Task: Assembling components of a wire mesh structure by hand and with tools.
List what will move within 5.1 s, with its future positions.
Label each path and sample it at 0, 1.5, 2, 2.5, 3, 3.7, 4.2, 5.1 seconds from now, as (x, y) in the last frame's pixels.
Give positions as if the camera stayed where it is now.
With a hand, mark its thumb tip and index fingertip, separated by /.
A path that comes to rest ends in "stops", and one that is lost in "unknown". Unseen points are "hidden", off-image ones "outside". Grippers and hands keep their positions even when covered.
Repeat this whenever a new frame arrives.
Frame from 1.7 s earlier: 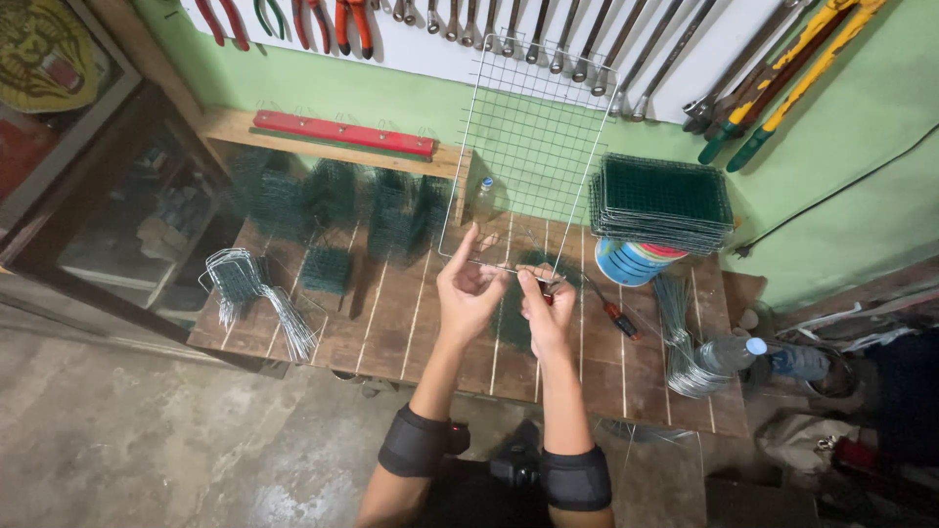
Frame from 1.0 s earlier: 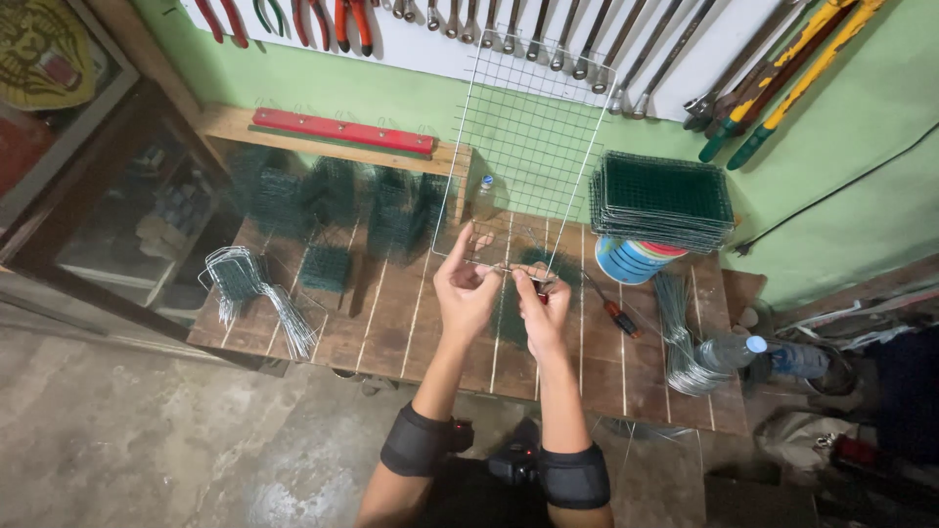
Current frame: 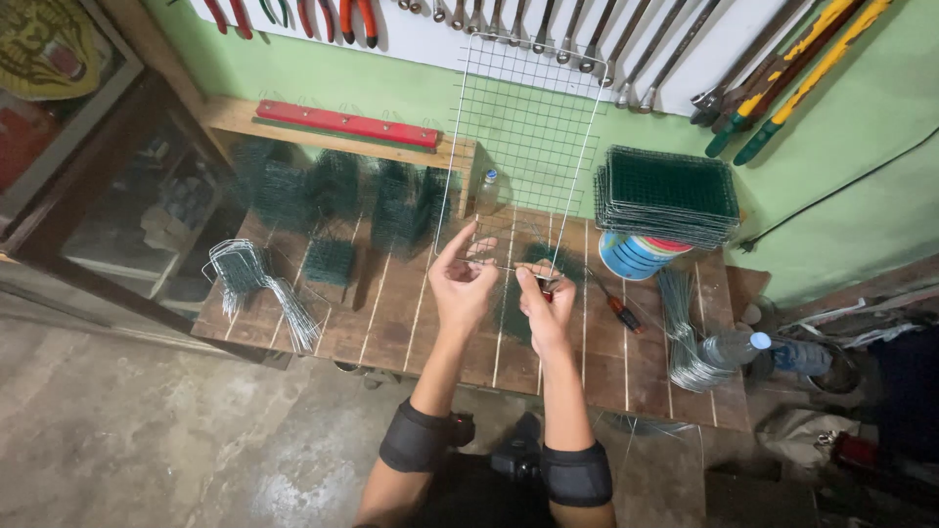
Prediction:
green wire mesh panel with silver frame: (519, 150) (526, 149) (522, 148) (506, 143) (486, 158) (487, 169) (483, 154) (471, 145)
red-handled pliers: (546, 285) (552, 284) (557, 281) (563, 278) (569, 280) (559, 293) (561, 291) (570, 298)
left hand: (492, 264)/(473, 224) (485, 256)/(476, 219) (489, 265)/(480, 227) (510, 273)/(504, 234) (510, 274)/(506, 238) (515, 271)/(507, 241) (522, 270)/(515, 244) (534, 270)/(529, 251)
right hand: (521, 271)/(515, 271) (525, 270)/(519, 269) (530, 268)/(526, 265) (536, 265)/(524, 267) (542, 267)/(532, 272) (527, 278)/(529, 274) (533, 274)/(536, 275) (546, 271)/(548, 270)

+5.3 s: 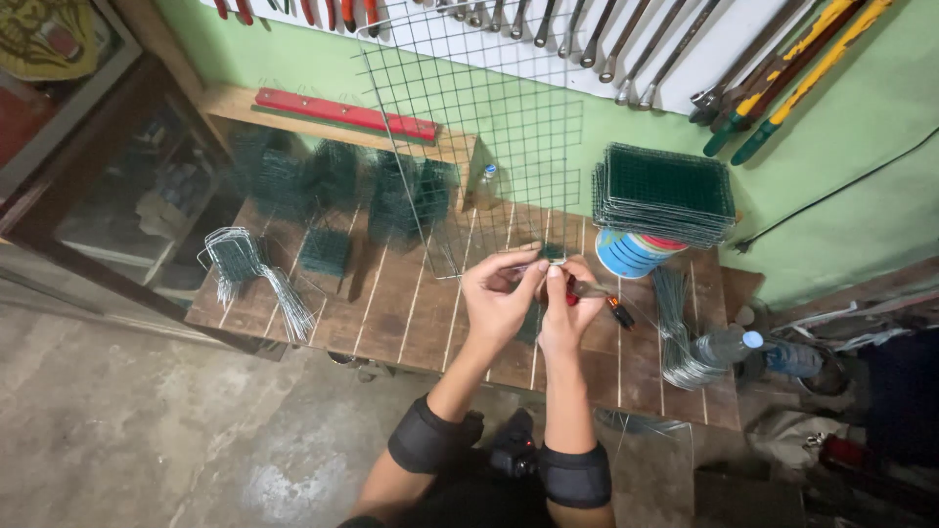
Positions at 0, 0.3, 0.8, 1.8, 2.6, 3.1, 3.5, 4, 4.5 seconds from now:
green wire mesh panel with silver frame: (478, 138) (482, 158) (527, 209) (502, 163) (503, 139) (504, 150) (499, 144) stops
left hand: (541, 267)/(536, 253) (539, 271)/(538, 262) (533, 276)/(537, 274) (525, 266)/(526, 253) (529, 264)/(525, 236) (530, 279)/(512, 221) (529, 270)/(511, 225) (527, 272)/(514, 226) (521, 269)/(512, 230)
right hand: (552, 269)/(553, 272) (554, 268)/(558, 270) (553, 266)/(561, 268) (541, 263)/(544, 268) (554, 255)/(541, 253) (556, 255)/(541, 254) (551, 256)/(538, 256) stops

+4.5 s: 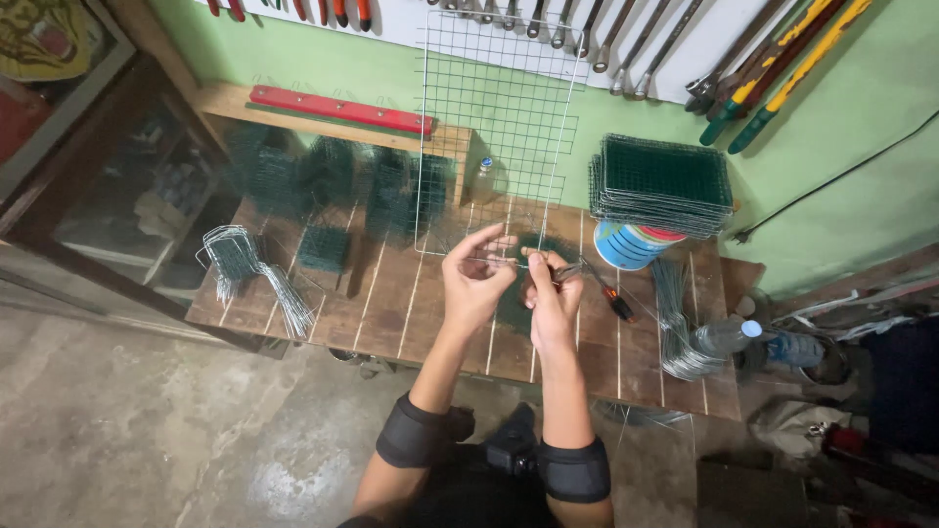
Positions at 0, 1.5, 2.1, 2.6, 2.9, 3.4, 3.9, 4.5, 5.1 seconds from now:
green wire mesh panel with silver frame: (493, 138) (508, 144) (499, 144) (502, 139) (501, 140) (499, 139) (503, 143) (507, 139) (520, 153)
red-handled pliers: (563, 273) (576, 274) (574, 275) (572, 277) (572, 277) (571, 278) (572, 279) (571, 279) (592, 278)
left hand: (512, 264)/(502, 226) (521, 275)/(512, 221) (516, 266)/(504, 223) (513, 268)/(504, 222) (511, 266)/(502, 222) (512, 264)/(502, 223) (514, 263)/(505, 223) (516, 264)/(510, 227) (460, 238)/(442, 203)
right hand: (535, 256)/(524, 256) (555, 253)/(541, 255) (547, 254)/(533, 255) (544, 258)/(534, 256) (542, 258)/(533, 258) (543, 260)/(534, 260) (543, 261)/(534, 260) (546, 259)/(533, 257) (575, 258)/(565, 259)

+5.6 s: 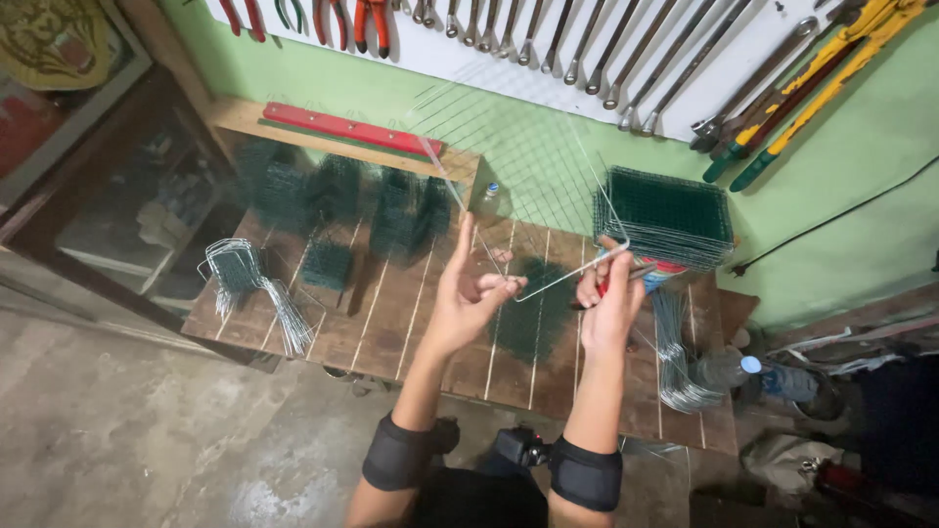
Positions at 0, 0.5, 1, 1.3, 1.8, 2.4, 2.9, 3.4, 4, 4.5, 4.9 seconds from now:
green wire mesh panel with silver frame: (516, 179) (450, 200) (464, 204) (466, 207) (486, 206) (480, 219) (487, 217) (481, 199) (491, 193) (507, 187) (504, 187)
red-handled pliers: (607, 286) (556, 302) (580, 292) (592, 299) (600, 299) (608, 289) (611, 286) (606, 282) (603, 279) (613, 277) (613, 279)
left hand: (510, 286)/(465, 216) (513, 280)/(497, 237) (529, 277)/(522, 241) (539, 273)/(528, 238) (561, 277)/(553, 242) (564, 274)/(562, 259) (565, 276)/(565, 257) (559, 264)/(551, 236) (564, 263)/(559, 233) (567, 283)/(559, 227) (568, 279)/(549, 224)
right hand: (626, 253)/(605, 240) (530, 286)/(524, 285) (556, 282)/(547, 283) (557, 283)/(569, 260) (571, 281)/(579, 270) (581, 273)/(581, 275) (581, 272)/(582, 281) (575, 270)/(571, 272) (577, 264)/(573, 266) (588, 264)/(585, 275) (586, 263)/(582, 274)

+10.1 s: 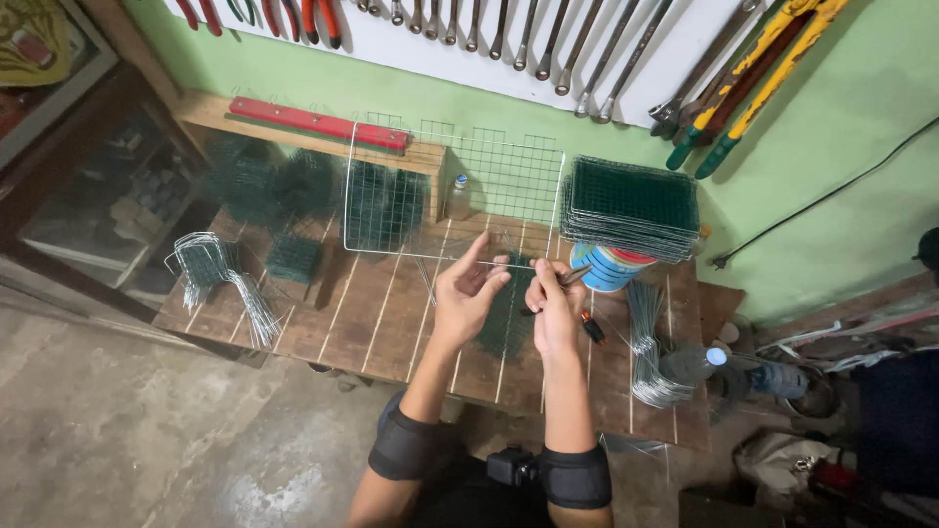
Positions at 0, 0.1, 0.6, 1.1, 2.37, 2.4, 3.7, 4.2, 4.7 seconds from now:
left hand: (505, 278)/(486, 233) (504, 275)/(484, 235) (501, 264)/(483, 232) (494, 266)/(478, 229) (501, 272)/(489, 225) (500, 273)/(489, 224) (489, 258)/(480, 225) (472, 253)/(456, 219) (465, 257)/(447, 219)

